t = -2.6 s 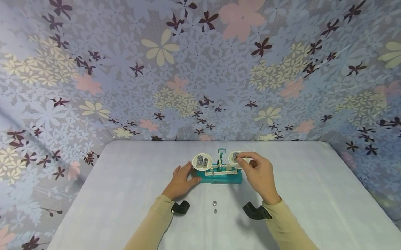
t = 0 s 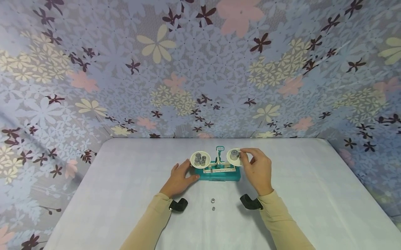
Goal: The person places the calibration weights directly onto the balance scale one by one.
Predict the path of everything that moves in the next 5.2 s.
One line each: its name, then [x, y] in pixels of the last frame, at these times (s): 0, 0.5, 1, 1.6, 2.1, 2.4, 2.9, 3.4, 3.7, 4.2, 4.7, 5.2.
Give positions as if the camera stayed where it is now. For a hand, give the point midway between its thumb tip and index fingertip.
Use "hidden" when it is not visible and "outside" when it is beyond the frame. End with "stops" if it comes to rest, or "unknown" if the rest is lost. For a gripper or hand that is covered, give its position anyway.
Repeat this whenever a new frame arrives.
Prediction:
right hand: [246, 151] [246, 149] [238, 156] [223, 170] [215, 180] [213, 186] [214, 192] [216, 198] [216, 198] [217, 199] [216, 197] [217, 191]

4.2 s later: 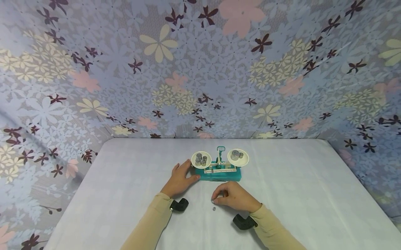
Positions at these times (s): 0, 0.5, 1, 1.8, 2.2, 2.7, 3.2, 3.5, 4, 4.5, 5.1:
small steel calibration weight: [213, 201] [212, 199] [213, 194] [219, 183] [223, 177] [227, 170] [232, 166] [234, 163] stops
right hand: [217, 199] [217, 197] [218, 191] [223, 181] [228, 175] [233, 169] [237, 165] [239, 162] stops

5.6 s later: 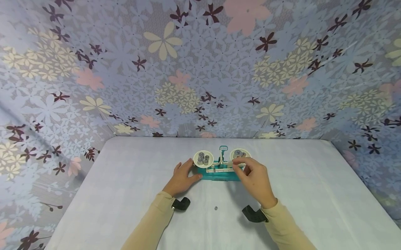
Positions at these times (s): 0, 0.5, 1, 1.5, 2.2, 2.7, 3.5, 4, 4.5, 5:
tiny steel calibration weight: [216, 208] [216, 208] [216, 208] [216, 208] [216, 208] [216, 208] [216, 207] [217, 203] [221, 198] [223, 191]
right hand: [237, 163] [228, 174] [220, 186] [218, 194] [218, 202] [219, 207] [220, 207] [223, 201] [225, 196] [227, 190]

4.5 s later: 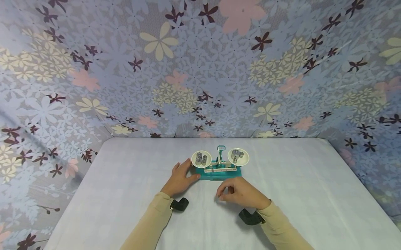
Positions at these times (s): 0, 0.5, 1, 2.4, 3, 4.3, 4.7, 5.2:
tiny steel calibration weight: [219, 197] [221, 191] [224, 184] [236, 164] [241, 159] stops
right hand: [223, 195] [225, 190] [228, 183] [241, 164] [245, 159] stops

